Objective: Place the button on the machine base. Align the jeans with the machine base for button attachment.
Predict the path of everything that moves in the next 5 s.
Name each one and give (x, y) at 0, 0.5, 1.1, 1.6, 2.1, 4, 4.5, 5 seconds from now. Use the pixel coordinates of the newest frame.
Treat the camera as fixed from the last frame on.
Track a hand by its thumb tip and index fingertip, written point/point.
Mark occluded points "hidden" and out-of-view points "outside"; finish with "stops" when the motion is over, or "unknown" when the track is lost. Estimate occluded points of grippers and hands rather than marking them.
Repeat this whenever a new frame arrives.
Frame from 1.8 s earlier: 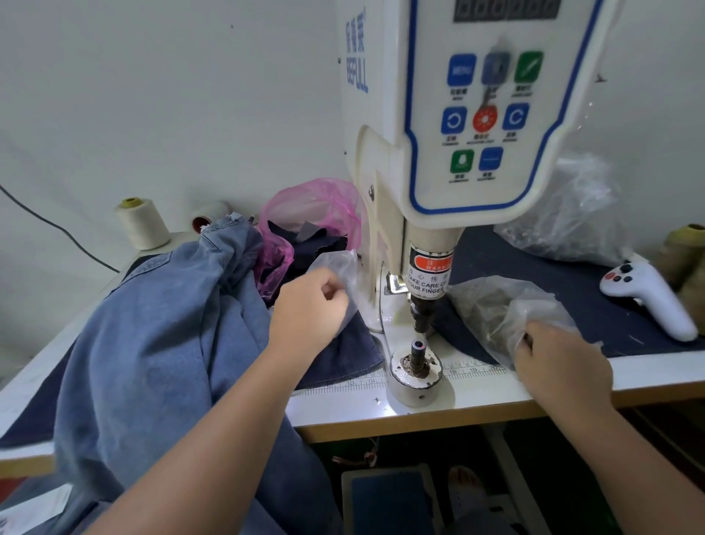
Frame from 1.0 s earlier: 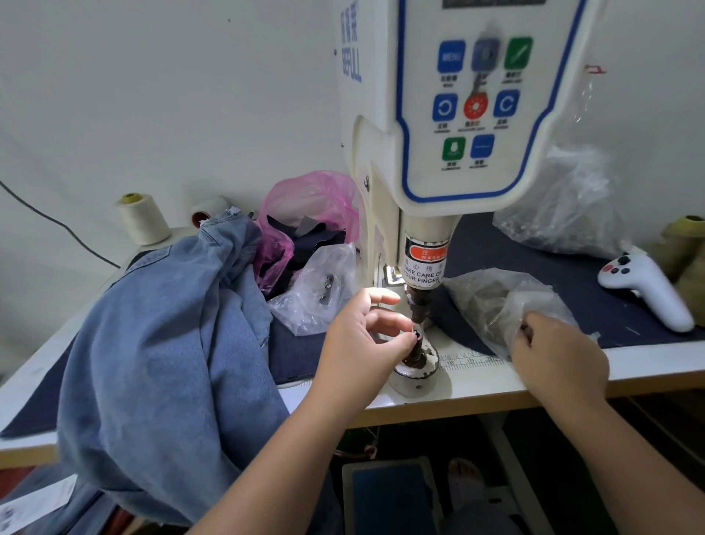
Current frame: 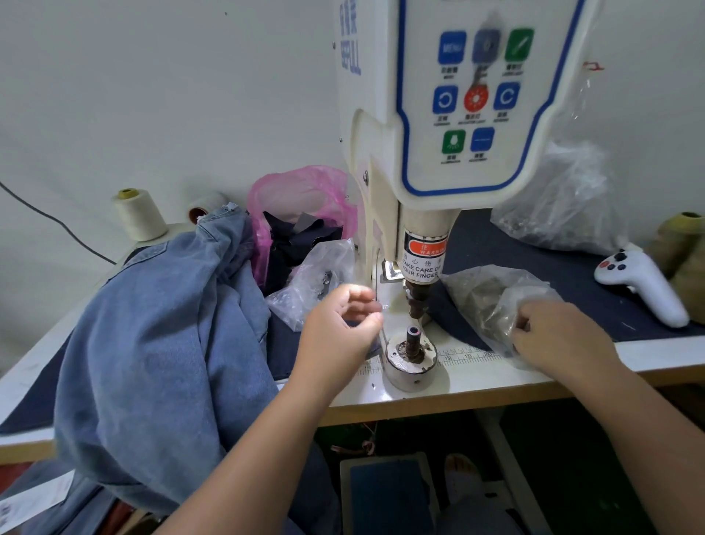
blue denim jeans: (173, 355) (173, 355) (173, 355) (173, 355) (173, 355) hidden (276, 359) (384, 424)
left hand: (378, 315)/(379, 298) (339, 302)/(339, 293) (339, 305)/(339, 297) stops
right hand: (521, 325)/(519, 340) (532, 310)/(518, 311) (414, 327)/(418, 319) (408, 323)/(424, 301) (411, 323)/(420, 303) (398, 370)/(395, 371) (320, 331)/(334, 248) (536, 472)/(557, 442)

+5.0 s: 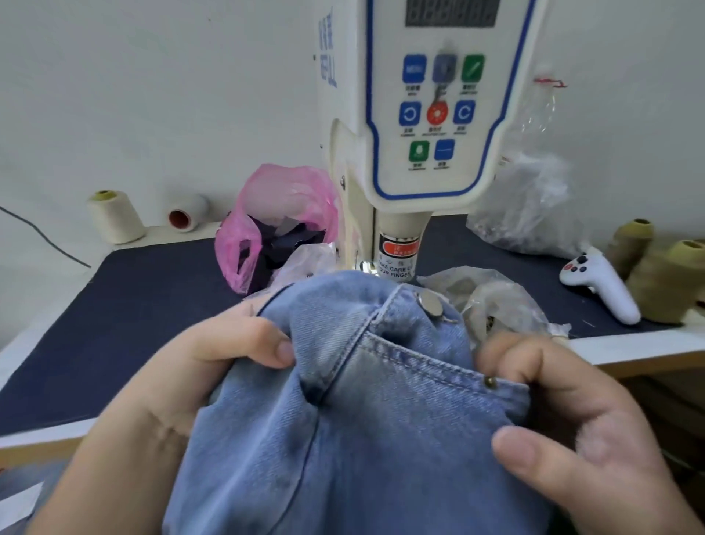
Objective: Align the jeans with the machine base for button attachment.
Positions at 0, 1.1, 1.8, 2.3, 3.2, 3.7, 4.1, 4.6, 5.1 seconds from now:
blue denim jeans: (358, 414) (395, 454) (381, 454) (371, 425) (355, 429) (402, 434) (424, 430) (403, 416) (398, 414)
left hand: (270, 360)/(337, 332) (356, 433)/(346, 402) (399, 424)/(401, 387) (325, 371)/(344, 346) (331, 360)/(330, 342) (377, 363)/(416, 337) (412, 364)/(398, 370) (353, 369)/(361, 349) (398, 340)/(365, 354)
right hand: (486, 443)/(506, 419) (443, 433)/(426, 344) (406, 403)/(429, 437) (375, 503)/(381, 331) (407, 406)/(400, 433) (401, 445)/(405, 359) (440, 391)/(422, 345) (413, 331)/(404, 312) (409, 329)/(400, 312)

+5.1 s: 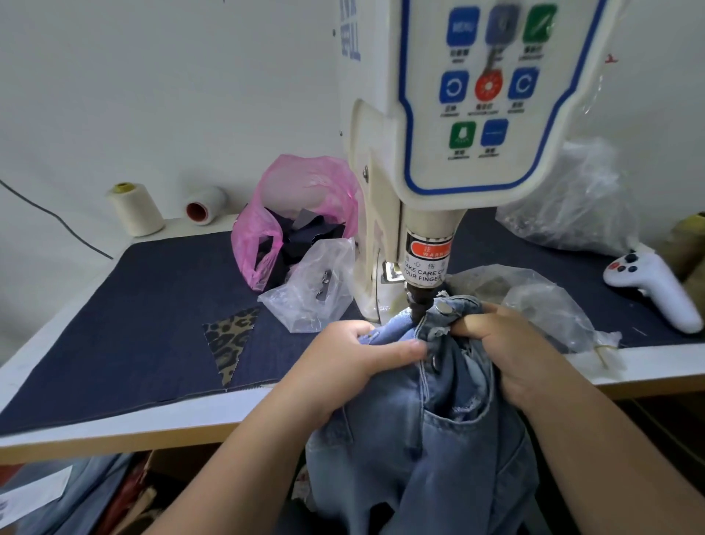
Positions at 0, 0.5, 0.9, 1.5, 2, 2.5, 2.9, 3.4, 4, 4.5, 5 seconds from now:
blue denim jeans: (424, 430) (416, 430) (405, 419) (406, 422) (413, 423) (413, 414) (414, 411) (423, 417) (420, 410) (424, 409) (418, 408)
left hand: (427, 351)/(388, 362) (412, 360)/(415, 360) (407, 343)/(394, 334) (385, 320)/(381, 322) (386, 342)/(402, 357) (378, 331)/(389, 325) (392, 308)/(388, 311) (411, 338)/(415, 333) (403, 314)/(400, 304) (398, 301)/(380, 302) (403, 305)/(381, 295)
right hand: (436, 334)/(427, 316) (426, 337)/(418, 326) (419, 325)/(410, 311) (420, 318)/(407, 298) (433, 336)/(413, 316) (436, 350)/(424, 315) (425, 325)/(424, 284) (426, 326)/(423, 303) (439, 365)/(442, 363) (442, 319)/(445, 339) (424, 324)/(439, 347)

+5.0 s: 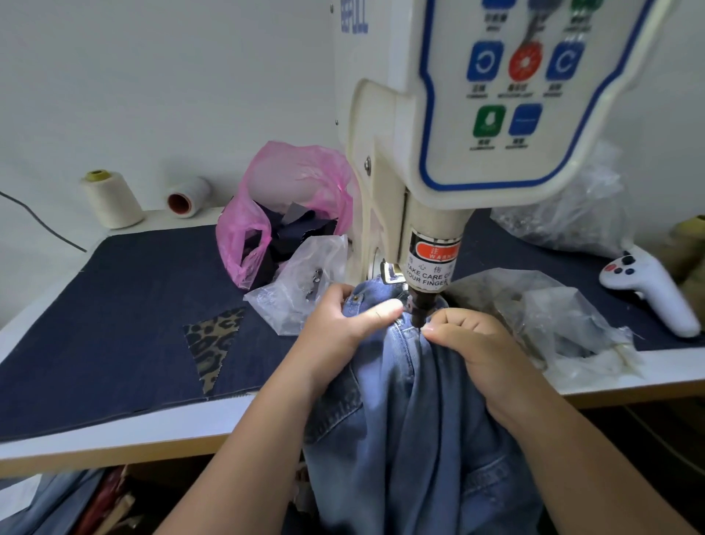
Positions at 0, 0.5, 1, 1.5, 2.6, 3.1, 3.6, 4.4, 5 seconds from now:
blue denim jeans: (416, 417) (416, 425) (419, 429) (419, 432) (417, 432) (417, 435) (416, 434) (420, 437) (413, 459)
small brass button cap: hidden hidden hidden hidden hidden hidden hidden (419, 340) (414, 414)
left hand: (401, 308)/(377, 296) (406, 323)/(375, 295) (405, 318)/(376, 296) (406, 319)/(375, 299) (406, 316)/(378, 300) (407, 315)/(379, 300) (408, 316)/(379, 301) (388, 305)/(379, 302) (383, 335)/(383, 337)
right hand: (424, 328)/(438, 352) (430, 327)/(427, 338) (440, 328)/(426, 332) (444, 328)/(431, 331) (448, 327)/(429, 330) (446, 328)/(430, 328) (446, 329)/(429, 332) (444, 342)/(443, 354) (461, 420)/(462, 437)

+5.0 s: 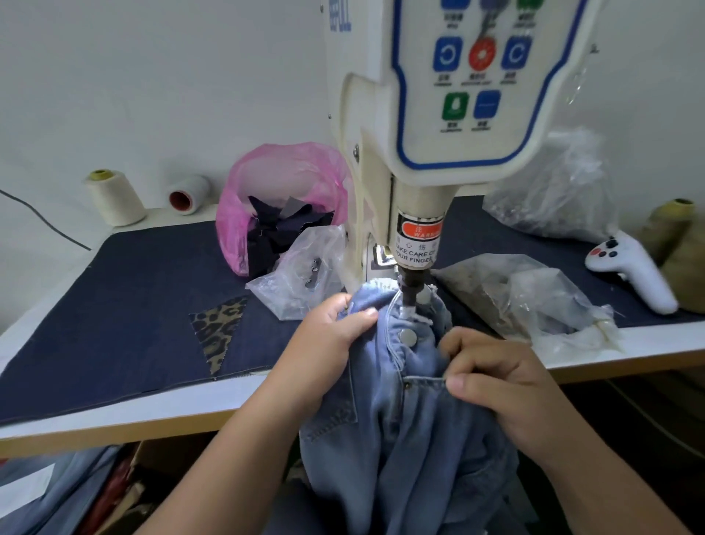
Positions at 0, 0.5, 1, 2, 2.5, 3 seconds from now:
blue denim jeans: (405, 425) (387, 448) (426, 439) hidden hidden (161, 346)
small brass button cap: (407, 385) (397, 451) hidden hidden hidden hidden
left hand: (377, 314)/(378, 318) (382, 376)/(387, 358) (436, 362)/(449, 337) unknown
right hand: (448, 387)/(449, 403) (436, 453)/(452, 474) (469, 448)/(480, 463) unknown

